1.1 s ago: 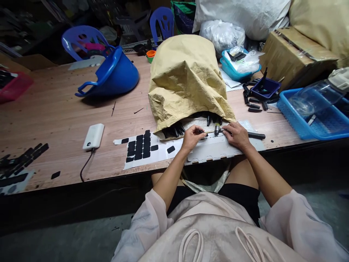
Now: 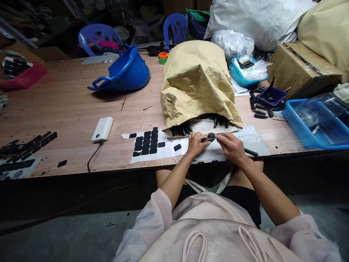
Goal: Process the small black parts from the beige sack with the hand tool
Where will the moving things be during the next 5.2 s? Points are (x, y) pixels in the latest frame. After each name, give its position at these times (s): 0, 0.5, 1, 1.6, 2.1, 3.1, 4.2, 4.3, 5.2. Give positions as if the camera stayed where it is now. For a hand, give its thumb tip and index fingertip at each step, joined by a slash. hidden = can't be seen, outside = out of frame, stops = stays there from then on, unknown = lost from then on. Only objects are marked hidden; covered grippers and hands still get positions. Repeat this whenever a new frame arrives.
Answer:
small hammer with black handle: (233, 145) (237, 145) (245, 137) (244, 137) (244, 138) (245, 138) (243, 141) (244, 140) (244, 138)
slim black plastic part: hidden hidden hidden hidden (213, 122) (209, 140) (210, 140) (210, 140) (217, 176)
left hand: (209, 142)/(210, 140) (209, 142)/(209, 139) (209, 142)/(208, 140) (210, 177)/(211, 169) (215, 124)/(213, 123) (210, 142)/(209, 138) (209, 142)/(210, 139) (209, 142)/(210, 139) (215, 175)/(215, 175)
right hand: (219, 140)/(212, 135) (223, 139)/(217, 135) (229, 134)/(226, 132) (229, 134)/(226, 132) (228, 134)/(225, 132) (230, 133)/(226, 130) (227, 136)/(222, 133) (228, 134)/(224, 132) (228, 135)/(225, 133)

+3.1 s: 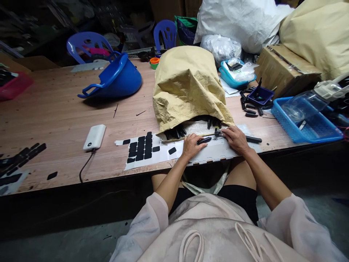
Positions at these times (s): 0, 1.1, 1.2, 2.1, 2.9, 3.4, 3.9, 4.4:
small hammer with black handle: (238, 137) (236, 140) (237, 139) (237, 137) (237, 137) (237, 137) (238, 138) (227, 147)
slim black plastic part: (204, 140) (205, 141) (205, 141) (214, 176) hidden hidden hidden hidden
left hand: (205, 143)/(204, 139) (204, 143)/(205, 140) (204, 143)/(205, 140) (212, 175)/(212, 175) (213, 122)/(209, 124) (203, 142)/(202, 139) (204, 144)/(204, 141) (204, 144)/(205, 141)
right hand: (224, 133)/(220, 130) (221, 136)/(216, 133) (222, 134)/(217, 132) (222, 135)/(219, 133) (222, 135)/(219, 133) (222, 135)/(219, 133) (222, 134)/(218, 131) (214, 143)/(207, 140)

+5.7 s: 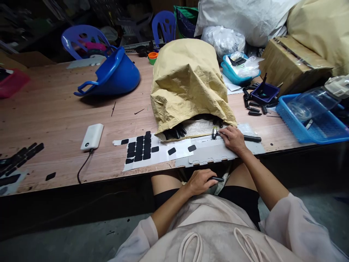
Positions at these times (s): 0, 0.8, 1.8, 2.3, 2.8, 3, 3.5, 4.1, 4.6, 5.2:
small hammer with black handle: (237, 136) (236, 137) (237, 136) (229, 143) (236, 142) (239, 136) stops
slim black plastic part: hidden hidden (205, 142) (203, 141) (205, 141) (205, 141) (210, 148) (212, 179) hidden hidden
left hand: (216, 180)/(217, 177) (219, 121)/(217, 123) (206, 144)/(207, 140) (205, 143)/(206, 140) (205, 143)/(206, 139) (205, 144)/(206, 140) (211, 153)/(211, 150) (213, 182)/(215, 177) (207, 115)/(206, 118) (200, 144)/(201, 143)
right hand: (221, 133)/(218, 132) (221, 136)/(217, 135) (221, 134)/(218, 133) (214, 140)/(208, 136) (220, 137)/(215, 135) (222, 132)/(218, 130) stops

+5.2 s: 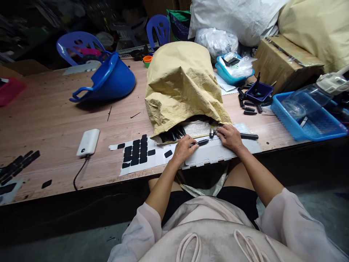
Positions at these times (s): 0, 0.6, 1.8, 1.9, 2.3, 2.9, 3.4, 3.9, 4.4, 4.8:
small hammer with black handle: (234, 135) (233, 137) (235, 136) (235, 135) (235, 136) (235, 136) (234, 135) (234, 136) (234, 137) (227, 146)
slim black plastic part: (201, 143) (200, 143) (202, 143) (201, 143) (218, 184) hidden hidden hidden hidden hidden
left hand: (197, 146)/(197, 144) (201, 145)/(202, 142) (202, 145)/(202, 142) (202, 145)/(202, 142) (218, 186)/(219, 182) (200, 150)/(200, 149) (187, 131)/(188, 127) (203, 146)/(206, 139) (204, 145)/(204, 141) (203, 145)/(204, 143)
right hand: (217, 133)/(216, 132) (216, 133)/(212, 130) (218, 132)/(216, 131) (218, 132)/(216, 131) (218, 133)/(216, 131) (218, 133)/(216, 131) (218, 133)/(216, 132) (218, 133)/(216, 132) (217, 132)/(214, 129) (209, 141)/(205, 139)

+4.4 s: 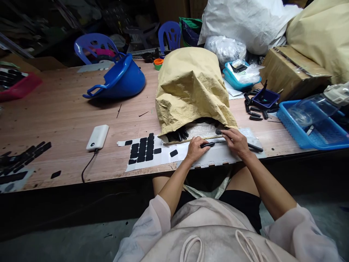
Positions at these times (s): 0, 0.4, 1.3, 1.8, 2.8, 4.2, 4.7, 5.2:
small hammer with black handle: (239, 141) (232, 149) (240, 139) stops
slim black plastic part: (207, 145) (205, 144) (208, 144) (218, 184) hidden hidden hidden hidden
left hand: (208, 147)/(209, 143) (208, 147)/(209, 145) (209, 146)/(208, 144) (218, 186)/(219, 183) unknown
right hand: (223, 135)/(219, 132) (215, 143)/(211, 141) (223, 135)/(221, 134) stops

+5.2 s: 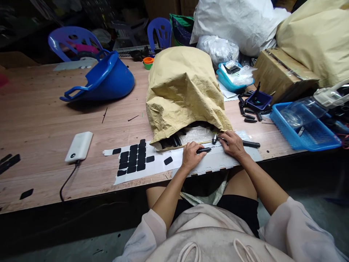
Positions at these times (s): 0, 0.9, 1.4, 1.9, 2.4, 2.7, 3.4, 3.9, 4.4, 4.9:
left hand: (204, 152)/(204, 149) (206, 152)/(205, 147) (203, 149)/(205, 151) (205, 150)/(204, 155) (207, 152)/(205, 157) (204, 154)/(203, 159) (206, 152)/(204, 158) (200, 154)/(201, 158) (203, 153)/(204, 158) (202, 151)/(200, 158)
right hand: (220, 139)/(217, 137) (224, 141)/(216, 137) (213, 147)/(204, 144) (208, 150)/(203, 149) (211, 151)/(205, 150) (209, 152)/(205, 151) (210, 152)/(206, 152) (211, 153)/(203, 153) (210, 153)/(202, 152) (208, 152)/(200, 151)

